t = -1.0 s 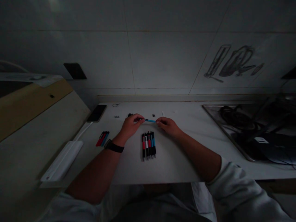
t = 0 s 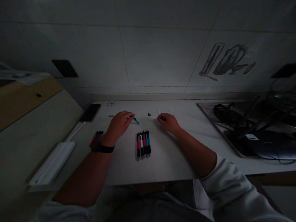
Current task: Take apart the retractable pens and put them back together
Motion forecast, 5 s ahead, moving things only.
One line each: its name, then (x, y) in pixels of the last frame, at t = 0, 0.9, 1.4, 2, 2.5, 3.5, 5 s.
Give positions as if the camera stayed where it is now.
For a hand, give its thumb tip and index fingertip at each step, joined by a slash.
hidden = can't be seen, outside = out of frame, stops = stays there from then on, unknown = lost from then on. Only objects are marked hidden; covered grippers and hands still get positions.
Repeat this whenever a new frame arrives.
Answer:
blue pen barrel: (136, 120) (105, 135) (108, 142) (103, 143) (99, 143) (101, 138) (101, 138)
black pen grip section: (163, 118) (161, 120) (160, 120) (160, 121) (161, 120) (146, 124) (141, 119)
thin white ink refill: (154, 118) (151, 120) (151, 121) (151, 121) (151, 120) (155, 117) (161, 116)
left hand: (133, 118)/(135, 116) (107, 126)/(108, 126) (114, 133)/(113, 133) (106, 135)/(107, 131) (104, 133)/(106, 130) (147, 127)/(147, 122) (143, 120)/(142, 118)
right hand: (159, 119)/(157, 120) (157, 121)/(156, 122) (156, 121)/(155, 122) (156, 122)/(155, 123) (155, 120)/(155, 121) (155, 116)/(156, 118) (162, 113)/(161, 111)

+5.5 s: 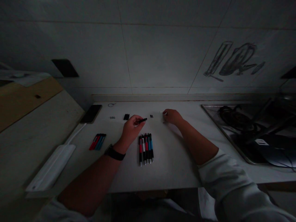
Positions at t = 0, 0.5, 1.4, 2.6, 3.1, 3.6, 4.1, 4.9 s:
black pen grip section: (142, 121) (142, 119) (140, 118) (140, 118) (140, 118) (139, 116) stops
small black clicker piece: hidden (149, 117) (154, 113) (153, 115) (153, 115) (152, 115) stops
left hand: (144, 122)/(142, 120) (145, 121)/(142, 119) (143, 119)/(141, 118) (143, 119)/(141, 117) (143, 119)/(141, 117) (141, 118)/(140, 116) stops
right hand: (164, 116)/(163, 115) (148, 118)/(148, 116) (155, 113)/(154, 114) (156, 115)/(154, 115) (155, 115)/(153, 114) (155, 116)/(152, 115) (152, 116)/(149, 114) (150, 117)/(150, 115)

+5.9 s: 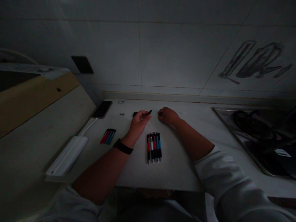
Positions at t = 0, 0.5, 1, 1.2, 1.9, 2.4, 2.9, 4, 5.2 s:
tiny pen spring: (149, 125) (151, 125) (181, 101) (191, 106) (185, 111) stops
right hand: (159, 117)/(159, 115) (152, 126)/(150, 124) (179, 102)/(179, 102) (191, 106)/(190, 106) (187, 115)/(185, 113) (186, 116)/(184, 113) (184, 114)/(182, 113) (183, 115)/(182, 113) (186, 114)/(184, 110)

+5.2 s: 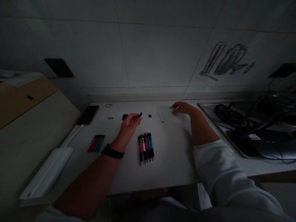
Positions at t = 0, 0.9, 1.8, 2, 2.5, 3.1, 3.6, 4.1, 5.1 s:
black pen grip section: (139, 116) (144, 122) (146, 119) (147, 119) (147, 120) (148, 119) (147, 121) (147, 122) (131, 117)
silver pen tip: hidden hidden (141, 120) (141, 120) (141, 120) (113, 116) (113, 118) hidden hidden
left hand: (142, 118)/(140, 117) (145, 125)/(145, 121) (141, 120)/(142, 121) (141, 120)/(142, 120) (142, 120)/(142, 121) (112, 115)/(115, 115) (113, 118)/(115, 118) unknown
right hand: (175, 112)/(173, 108) (148, 122)/(149, 124) (151, 119)/(151, 123) (150, 121)/(150, 120) (150, 119)/(150, 122) (150, 121)/(149, 119) (149, 122)/(148, 121) (149, 123)/(147, 121) (150, 118)/(148, 120)

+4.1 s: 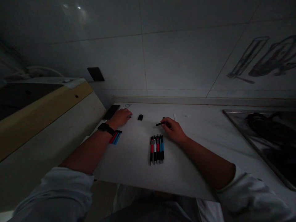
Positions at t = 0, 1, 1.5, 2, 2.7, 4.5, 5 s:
black pen grip section: (160, 124) (146, 117) (145, 117) (143, 117) (144, 118) hidden (144, 117)

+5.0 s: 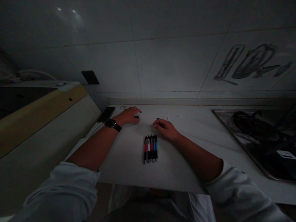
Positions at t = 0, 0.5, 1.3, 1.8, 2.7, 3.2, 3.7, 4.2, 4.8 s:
blue retractable pen with black grip: (156, 148) (159, 147) (164, 147) (157, 133) (156, 129) (156, 120) (156, 121) stops
left hand: (138, 120)/(141, 113) (149, 124)/(153, 123) (149, 126)/(152, 125) (154, 133)/(155, 131) (152, 130)/(154, 128) (146, 121)/(146, 120) stops
right hand: (155, 126)/(153, 126) (157, 140)/(158, 141) (162, 142)/(163, 135) (159, 136)/(156, 128) (158, 131)/(155, 124) (165, 120)/(165, 125) (165, 119)/(164, 126) (163, 122)/(164, 126) (160, 126)/(162, 126)

